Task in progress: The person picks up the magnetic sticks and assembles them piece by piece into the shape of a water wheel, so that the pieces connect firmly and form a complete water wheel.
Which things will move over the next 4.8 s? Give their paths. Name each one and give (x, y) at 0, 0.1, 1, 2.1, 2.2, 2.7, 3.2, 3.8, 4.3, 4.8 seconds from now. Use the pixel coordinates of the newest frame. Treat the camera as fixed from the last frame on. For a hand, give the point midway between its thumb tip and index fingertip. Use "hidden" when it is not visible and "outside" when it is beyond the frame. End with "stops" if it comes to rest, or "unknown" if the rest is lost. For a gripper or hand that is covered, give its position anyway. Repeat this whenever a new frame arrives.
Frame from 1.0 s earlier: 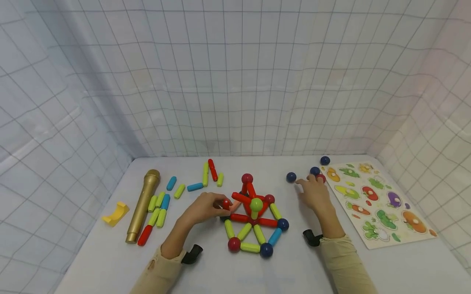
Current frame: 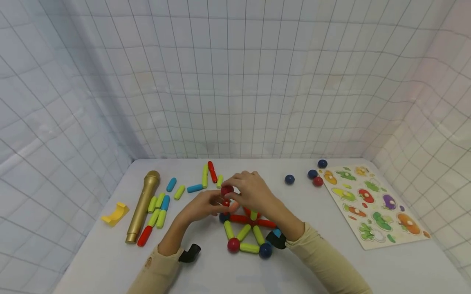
red magnetic ball: (227, 192) (225, 194) (225, 200) (228, 200) (228, 200) (234, 187) (243, 182) stops
lime green magnetic stick: (180, 193) (180, 193) (180, 193) (180, 193) (180, 193) (180, 193) (181, 193) (184, 194) (212, 176) (237, 191)
left hand: (223, 204) (223, 203) (222, 204) (220, 213) (220, 215) (223, 201) (181, 195) (173, 199) (204, 175) (232, 191)
right hand: (218, 192) (215, 194) (216, 202) (248, 208) (250, 208) (247, 207) stops

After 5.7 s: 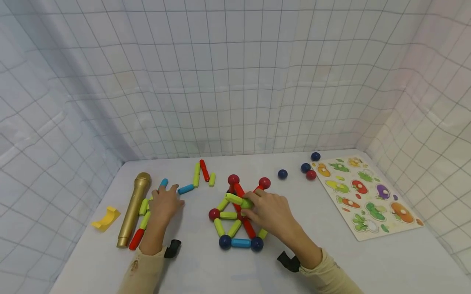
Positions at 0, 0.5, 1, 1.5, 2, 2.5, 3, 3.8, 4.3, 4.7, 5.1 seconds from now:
dark blue magnetic ball: (283, 174) (283, 174) (283, 174) (283, 174) (283, 174) (283, 174) (281, 174) (240, 173) (218, 194) (215, 199) (215, 198)
light blue magnetic stick: (186, 189) (189, 194) (190, 198) (219, 203) (216, 205) (214, 204) (213, 204) (213, 204) stops
right hand: (236, 205) (236, 206) (236, 206) (236, 206) (236, 206) (247, 195) (272, 177) (233, 175) (209, 198) (205, 200) (229, 197)

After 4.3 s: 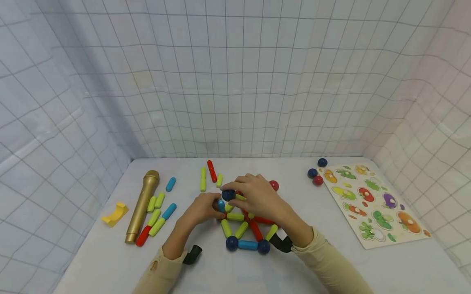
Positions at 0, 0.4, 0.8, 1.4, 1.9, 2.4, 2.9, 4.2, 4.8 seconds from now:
lime green magnetic stick: (203, 185) (203, 185) (203, 185) (203, 185) (204, 182) (202, 183) (200, 185) (238, 209) (238, 209)
lime green magnetic stick: (203, 172) (203, 172) (203, 172) (203, 172) (203, 172) (207, 173) (209, 180) (211, 179) (209, 187)
left hand: (217, 212) (218, 211) (218, 212) (216, 209) (202, 191) (194, 184) (192, 185) (200, 177) (205, 189)
right hand: (218, 198) (214, 200) (238, 198) (243, 208) stops

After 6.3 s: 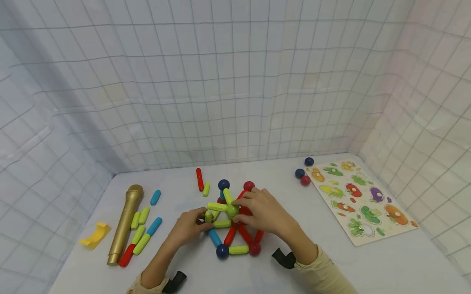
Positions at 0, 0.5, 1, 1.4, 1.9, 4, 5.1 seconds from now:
red magnetic ball: (305, 180) (303, 178) (269, 172) (198, 204) (198, 210) (202, 213) (202, 213)
lime green magnetic stick: (141, 244) (141, 244) (141, 244) (141, 244) (141, 244) (150, 236) hidden
light blue magnetic stick: (155, 226) (155, 226) (155, 226) (155, 226) (155, 226) (154, 221) (167, 234)
left hand: (205, 223) (204, 221) (204, 221) (204, 218) (202, 220) (149, 236) (168, 210)
right hand: (230, 208) (293, 178) (261, 174) (194, 205) (190, 211) (250, 203) (250, 203)

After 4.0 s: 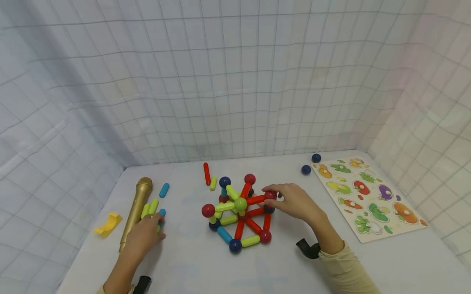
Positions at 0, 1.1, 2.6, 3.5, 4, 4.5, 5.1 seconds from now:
red magnetic ball: (249, 179) (249, 179) (249, 179) (249, 179) (249, 179) (249, 179) (236, 188)
red magnetic ball: (208, 211) (208, 211) (208, 211) (208, 211) (208, 211) (208, 211) (228, 242)
dark blue magnetic ball: (224, 182) (224, 182) (224, 182) (224, 182) hidden hidden (216, 209)
lime green magnetic stick: (232, 193) (232, 193) (232, 193) (232, 193) (232, 193) (232, 193) (232, 212)
lime green magnetic stick: (224, 207) (224, 207) (224, 207) (224, 207) (224, 207) (224, 207) (238, 227)
lime green magnetic stick: (213, 220) (213, 220) (213, 220) (213, 220) (213, 220) (213, 220) (232, 252)
lime green magnetic stick: (158, 228) hidden (217, 193) (217, 193) (217, 193) (217, 193) (222, 225)
light blue magnetic stick: (162, 214) (174, 227) (177, 223) (238, 169) (243, 178) (241, 182) (227, 199)
left hand: (157, 229) (175, 203) (175, 223) (232, 170) (237, 180) (230, 179) (213, 205)
right hand: (256, 198) (256, 198) (256, 199) (256, 199) (256, 199) (257, 198) (250, 188)

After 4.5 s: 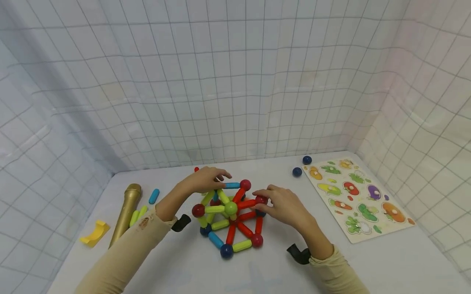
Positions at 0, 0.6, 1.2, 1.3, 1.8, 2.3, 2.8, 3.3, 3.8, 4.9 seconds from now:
magnetic stick-and-ball wheel: (232, 219) (236, 225) (243, 232) (243, 231) (243, 232) (243, 232) (242, 231) (239, 232) (235, 232) (231, 233)
red magnetic ball: (245, 185) (226, 192) (221, 204) (221, 204) (221, 204) (221, 204) (221, 204) hidden hidden (200, 216)
red magnetic ball: (198, 211) (219, 247) (243, 260) stops
dark blue magnetic ball: hidden (206, 214) (212, 237) (212, 237) (212, 237) (212, 237) (212, 237) (212, 237) (206, 244) (204, 252)
lime green magnetic stick: (223, 197) (223, 216) (230, 230) (230, 230) (230, 230) (230, 230) (230, 230) (230, 230) (223, 232) (219, 237)
light blue magnetic stick: (215, 249) (215, 249) (215, 249) (215, 249) (215, 249) (215, 249) (215, 249) (215, 249) (210, 256) (209, 262)
lime green magnetic stick: (215, 209) (229, 231) (245, 239) (245, 239) (245, 239) (245, 239) (245, 239) (245, 239) (241, 239) (239, 241)
lime green magnetic stick: (203, 222) (223, 257) hidden hidden hidden hidden hidden hidden hidden hidden
lime green magnetic stick: (208, 198) (212, 230) (227, 248) (227, 248) (227, 248) (227, 248) (227, 248) (227, 248) (225, 252) (224, 256)
light blue magnetic stick: (232, 185) (217, 203) (216, 220) (216, 220) (216, 220) (216, 220) (216, 220) (216, 220) (204, 226) (200, 233)
lime green magnetic stick: (204, 188) (204, 188) (204, 188) (204, 188) (209, 184) (224, 186) (236, 190) (231, 198) (224, 199) (213, 205)
left hand: (221, 183) (204, 210) (193, 205) (193, 195) (201, 183) (220, 181) (228, 192) (225, 198) (221, 193) (213, 189)
right hand: (248, 201) (241, 192) (236, 192) (236, 192) (235, 192) (236, 192) (238, 193) (233, 193) (227, 194) (255, 228)

